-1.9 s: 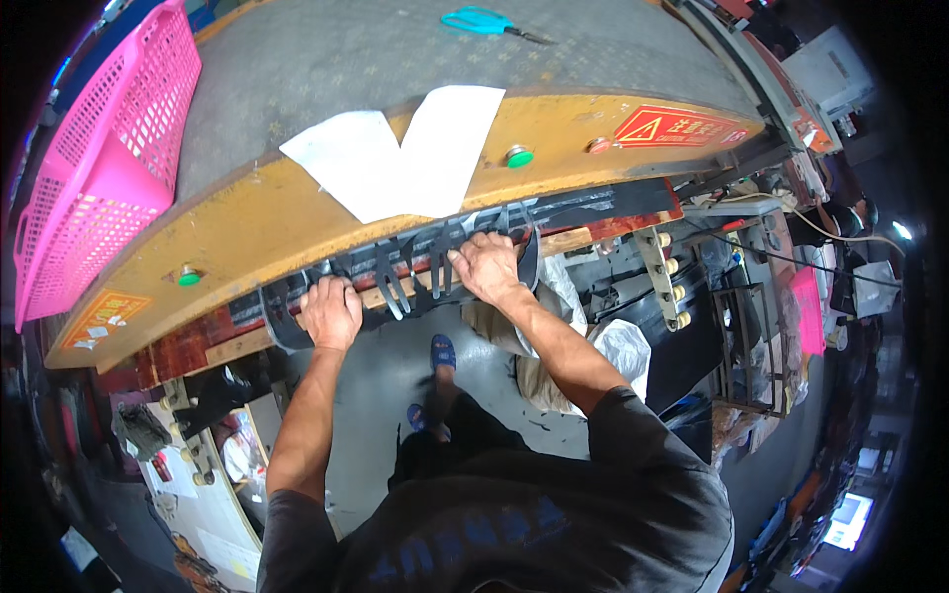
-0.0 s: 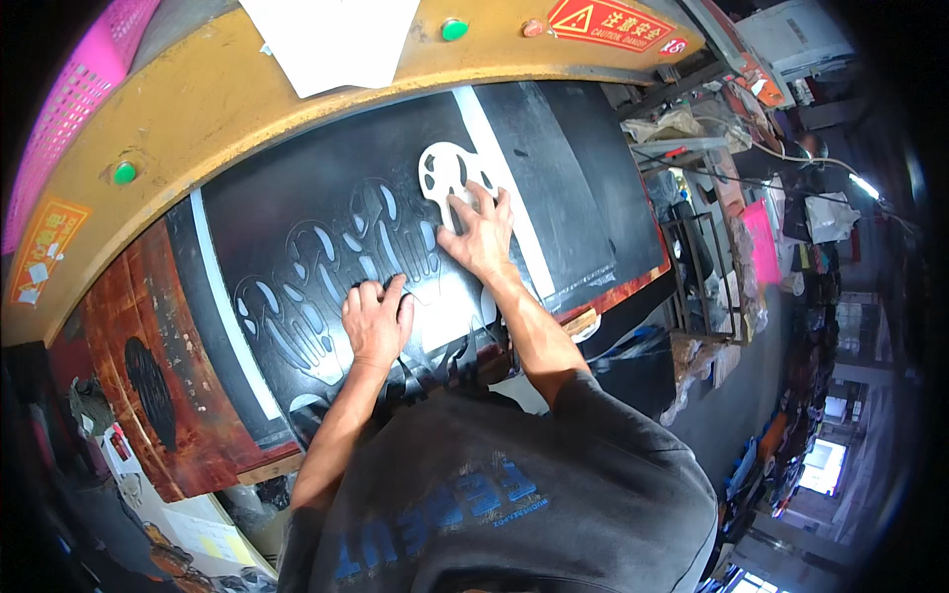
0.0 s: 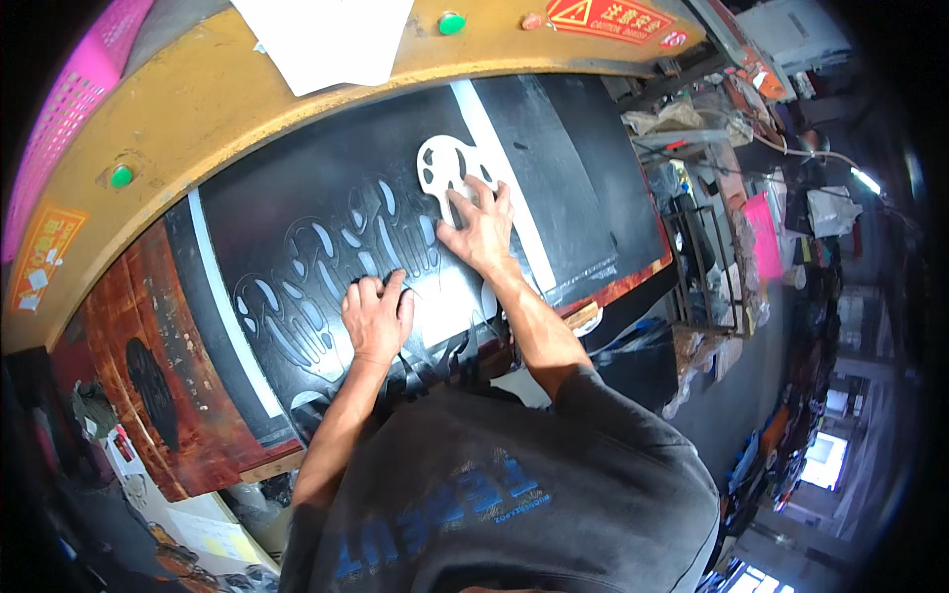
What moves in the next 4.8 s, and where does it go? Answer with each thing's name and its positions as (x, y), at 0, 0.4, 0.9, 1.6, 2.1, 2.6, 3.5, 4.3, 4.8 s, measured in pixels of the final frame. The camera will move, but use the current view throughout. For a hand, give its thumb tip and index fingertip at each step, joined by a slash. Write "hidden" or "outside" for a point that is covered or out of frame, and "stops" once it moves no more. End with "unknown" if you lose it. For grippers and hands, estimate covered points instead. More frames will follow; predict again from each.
white cutting die: (455, 179) (452, 173) (481, 219) hidden hidden (506, 324) (620, 352) (613, 361) (613, 361)
large black sheet: (348, 242) (346, 230) (369, 266) (420, 331) (423, 335) (421, 395) (439, 391) (450, 444) (445, 456)
red wooden sliding board: (378, 279) (378, 279) (418, 275) (427, 304) (427, 311) (412, 352) stops
left hand: (409, 296)/(402, 274) (408, 292)/(400, 270) (391, 295)/(381, 273) (418, 359)/(412, 358) (433, 374)/(426, 372) (491, 410)/(484, 412) (372, 498)/(380, 495) (390, 520)/(393, 516) (389, 507)/(402, 494)
right hand: (445, 227)/(450, 196) (442, 227)/(443, 196) (441, 273)/(454, 240) (482, 319)/(485, 304) (493, 334)/(497, 331) (490, 347)/(502, 300) (591, 360)/(599, 347) (582, 428)/(581, 413) (444, 509)/(415, 505)

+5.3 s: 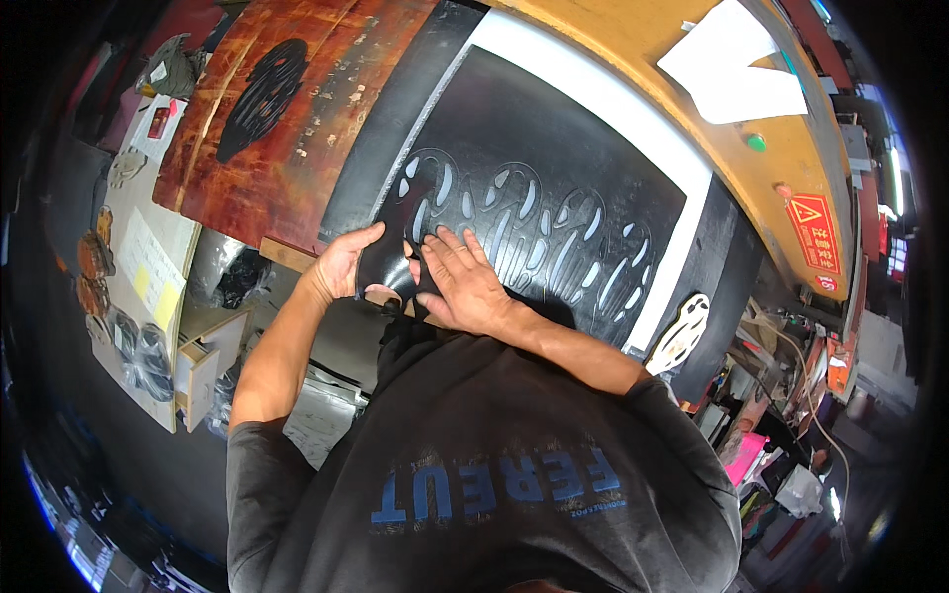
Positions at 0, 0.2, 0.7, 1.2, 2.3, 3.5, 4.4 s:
bunch of black slotted cutouts: (418, 205) (418, 205) (418, 205) (434, 207) (415, 255) (523, 224) (616, 92)
left hand: (378, 220)/(407, 249) (378, 219)/(407, 249) (375, 223)/(378, 238) (455, 236)/(456, 258) (412, 155)/(401, 165) (468, 254)/(463, 266) (512, 258)/(489, 267)
right hand: (427, 302)/(425, 245) (440, 299)/(425, 248) (449, 261)/(437, 233) (450, 223)/(444, 229) (402, 366)/(402, 356) (508, 310)/(503, 275) (644, 71)/(631, 79)

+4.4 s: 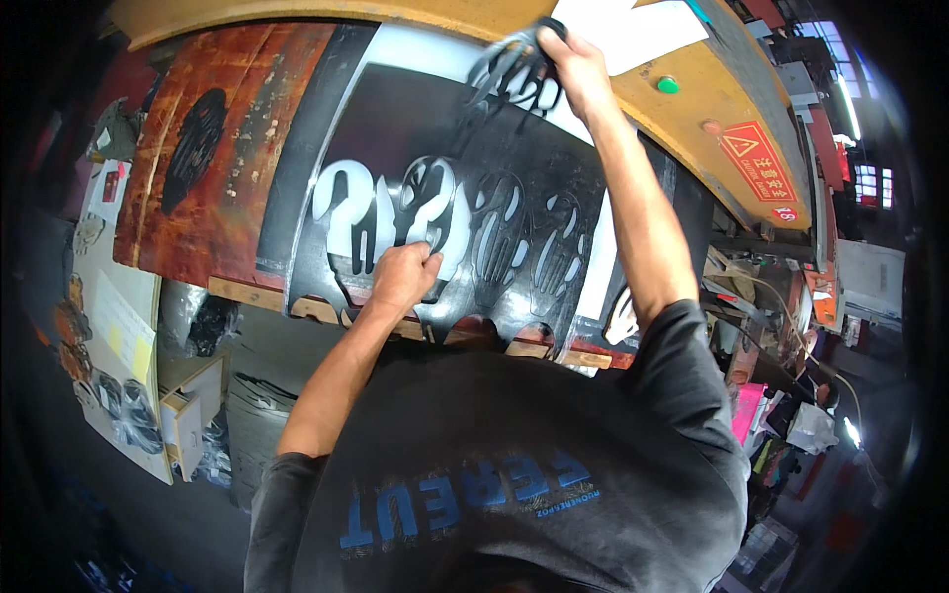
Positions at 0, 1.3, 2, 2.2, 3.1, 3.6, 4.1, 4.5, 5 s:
bunch of black slotted cutouts: (512, 71) (413, 293) (595, 160) (581, 122) (501, 218) (567, 118) (526, 204) (508, 239) (518, 358)
left hand: (441, 253)/(421, 267) (406, 228)/(405, 213) (406, 229)/(401, 246) (452, 283)/(444, 297) (507, 255)/(493, 282) (491, 275)/(473, 288) (463, 161)/(462, 157) (477, 173)/(482, 173) (509, 195)/(512, 217)
right hand: (525, 42)/(516, 53) (422, 355)/(415, 346) (649, 179)/(620, 162) (556, 208)/(547, 186) (503, 238)/(491, 246) (612, 88)/(594, 91) (555, 219)/(552, 200) (506, 324)/(505, 307) (581, 342)/(570, 335)

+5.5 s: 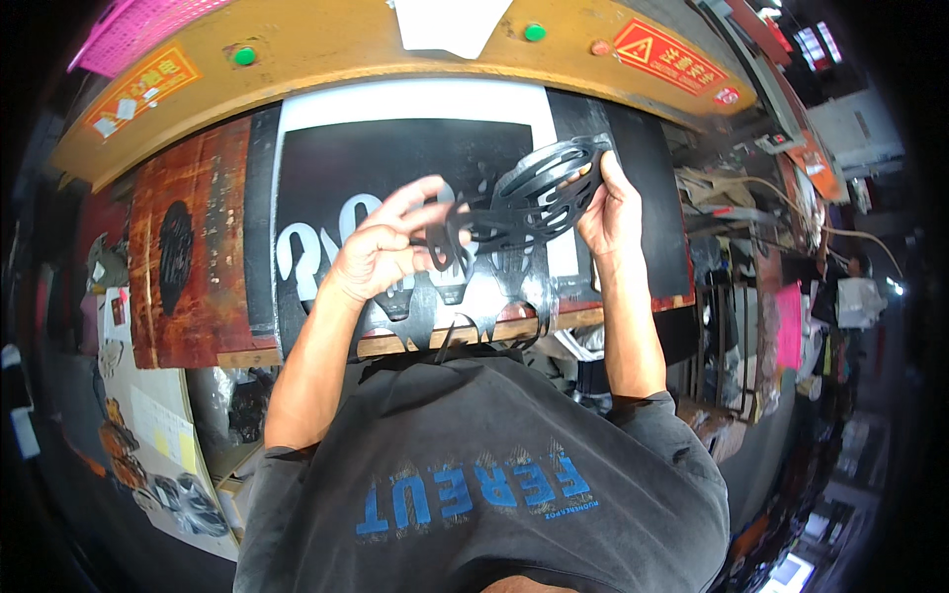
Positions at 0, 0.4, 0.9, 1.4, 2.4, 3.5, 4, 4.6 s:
bunch of black slotted cutouts: (526, 200) (450, 119) (389, 162) (377, 208) (335, 256) (350, 286) stops
left hand: (415, 227)/(443, 184) (324, 178)/(334, 179) (273, 182)/(348, 164) (295, 224)/(326, 212) (323, 236)/(342, 220) (339, 252)/(347, 239) (345, 254)/(357, 242) (337, 253)/(349, 250)
right hand: (612, 152)/(594, 151) (513, 57)/(488, 63) (469, 77)/(447, 89) (456, 149)/(435, 149) (348, 334)/(318, 312) (360, 232)/(353, 213) (347, 236)/(354, 223) (363, 221)/(358, 218)

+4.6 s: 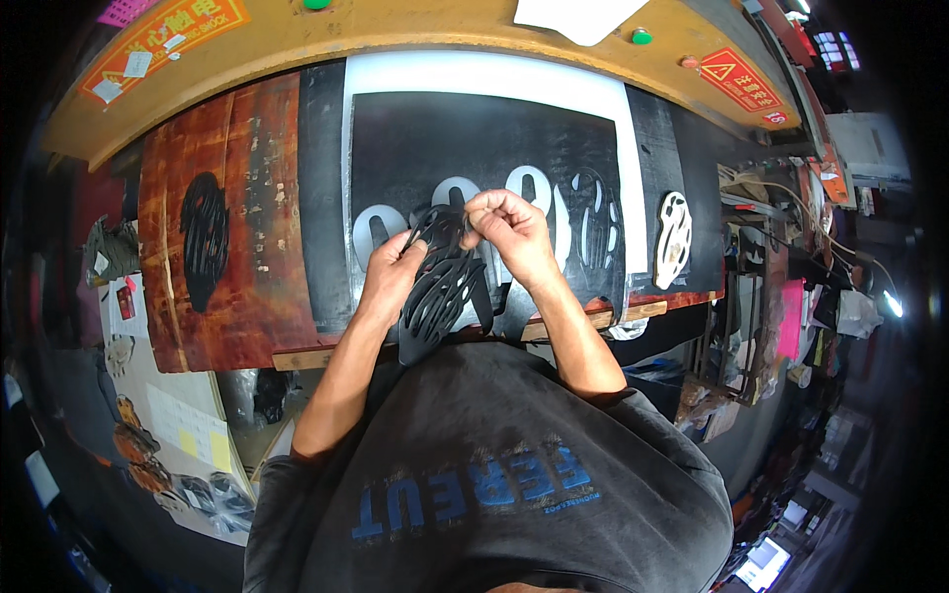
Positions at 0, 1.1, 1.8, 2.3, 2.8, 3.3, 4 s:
large black sheet: (482, 185) (482, 185) (482, 185) (482, 185) (482, 185) (492, 206) (501, 201)
bunch of black slotted cutouts: (439, 282) (409, 273) (201, 232) stops
black slotted cutout: (595, 219) (595, 219) (595, 219) (595, 219) (595, 219) (591, 217) (630, 139)
left hand: (425, 241)/(436, 237) (372, 248)/(390, 236) (169, 263)/(159, 263) (522, 293)/(523, 294) (554, 281)/(554, 287) (562, 275)/(555, 276) (581, 242)/(576, 257)
right hand: (475, 213)/(467, 209) (430, 314)/(418, 293) (300, 311)/(303, 303) (587, 280)/(579, 268) (578, 286)/(575, 254) (592, 245)/(588, 242) (644, 103)/(633, 110)

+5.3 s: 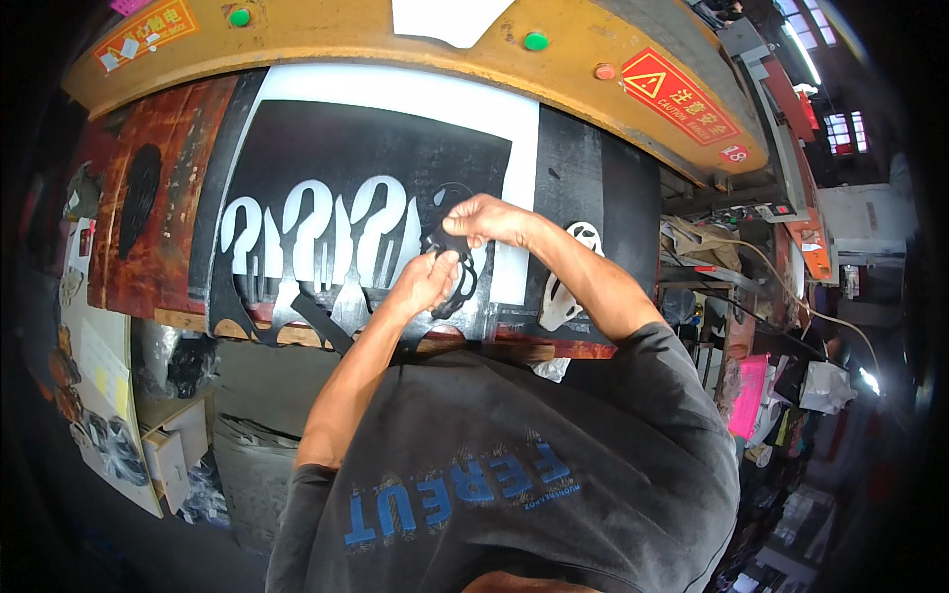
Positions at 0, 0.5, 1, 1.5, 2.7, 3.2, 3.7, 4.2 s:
black slotted cutout: (449, 252) (455, 116) (450, 252) (448, 253) (438, 215) (425, 219) (403, 318) (386, 245)
left hand: (452, 250)/(452, 277) (458, 280)/(443, 291) (402, 180)/(403, 171) (451, 202)/(439, 203) (434, 215)/(434, 212) (426, 212)/(438, 207) (435, 210)/(442, 205) (372, 208)/(377, 215)
right hand: (442, 219)/(451, 231) (464, 77)/(465, 79) (432, 331)/(439, 324) (432, 333)/(436, 325) (430, 227)/(452, 204) (418, 234)/(435, 227) (414, 304)/(415, 306) (397, 211)/(387, 214)

